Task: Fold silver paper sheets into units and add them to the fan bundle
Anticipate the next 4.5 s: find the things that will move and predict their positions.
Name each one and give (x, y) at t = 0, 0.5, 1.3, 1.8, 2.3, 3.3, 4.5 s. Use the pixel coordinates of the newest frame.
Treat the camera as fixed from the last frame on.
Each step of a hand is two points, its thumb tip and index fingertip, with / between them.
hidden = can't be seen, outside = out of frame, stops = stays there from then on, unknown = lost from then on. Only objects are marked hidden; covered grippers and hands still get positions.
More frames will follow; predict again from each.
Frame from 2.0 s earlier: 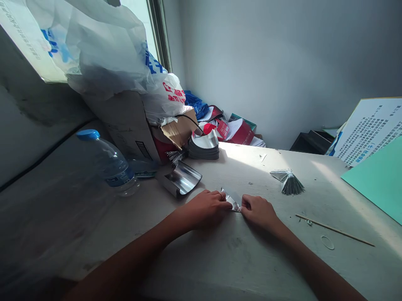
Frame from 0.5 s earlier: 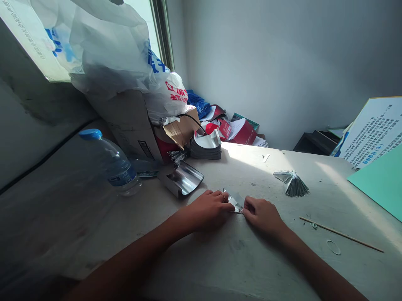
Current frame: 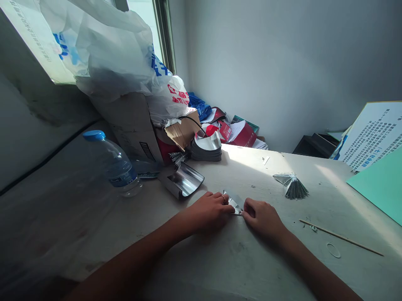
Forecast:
small folded silver paper piece: (234, 205) (231, 203) (232, 204) (234, 205) (235, 206) (244, 221) (244, 222)
right hand: (245, 213)/(247, 215) (242, 214)/(236, 218) (242, 215)/(241, 221) (251, 215)/(247, 225) (246, 230)/(235, 233) (245, 208)/(246, 201) (245, 209)/(244, 204)

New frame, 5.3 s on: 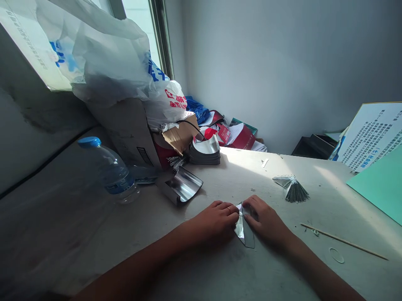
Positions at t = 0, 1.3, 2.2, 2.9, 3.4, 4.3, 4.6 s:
right hand: (246, 216)/(242, 211) (246, 218)/(241, 211) (245, 219)/(242, 213) (245, 219)/(236, 210) (244, 221)/(236, 209) (244, 222)/(235, 212) (245, 223)/(235, 214)

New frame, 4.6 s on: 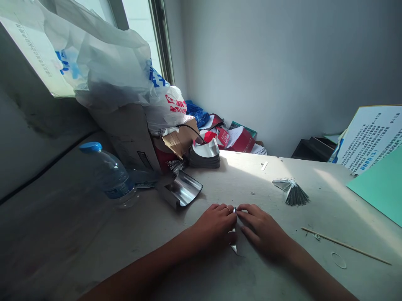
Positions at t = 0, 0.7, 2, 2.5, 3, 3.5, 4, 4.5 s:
left hand: (234, 236)/(234, 227) (231, 235)/(233, 225) (232, 234)/(239, 222) stops
right hand: (245, 227)/(235, 218) (244, 228)/(235, 223) stops

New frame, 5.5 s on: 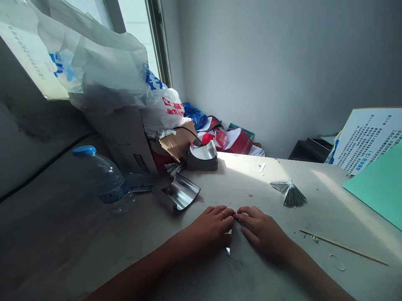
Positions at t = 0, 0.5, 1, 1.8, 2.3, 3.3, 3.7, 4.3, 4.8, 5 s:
right hand: (244, 228)/(233, 218) (239, 214)/(238, 218) (240, 212)/(242, 219) (241, 213)/(243, 216) (240, 216)/(239, 219) (240, 218)/(239, 223) (240, 218)/(239, 223) (242, 223)/(238, 228) (242, 223)/(238, 229) (243, 222)/(238, 226)

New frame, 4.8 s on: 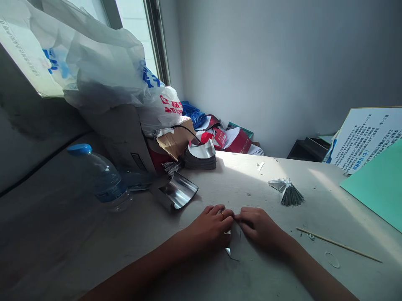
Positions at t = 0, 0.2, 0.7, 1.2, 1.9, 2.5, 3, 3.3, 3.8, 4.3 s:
left hand: (229, 236)/(233, 227) (230, 236)/(233, 228) (230, 237)/(232, 230) (229, 238)/(230, 235) (227, 234)/(231, 233) (231, 239)/(232, 235) (230, 242)/(231, 235) (230, 241)/(231, 235) stops
right hand: (240, 221)/(236, 227) (240, 219)/(235, 224) (240, 218)/(235, 221) stops

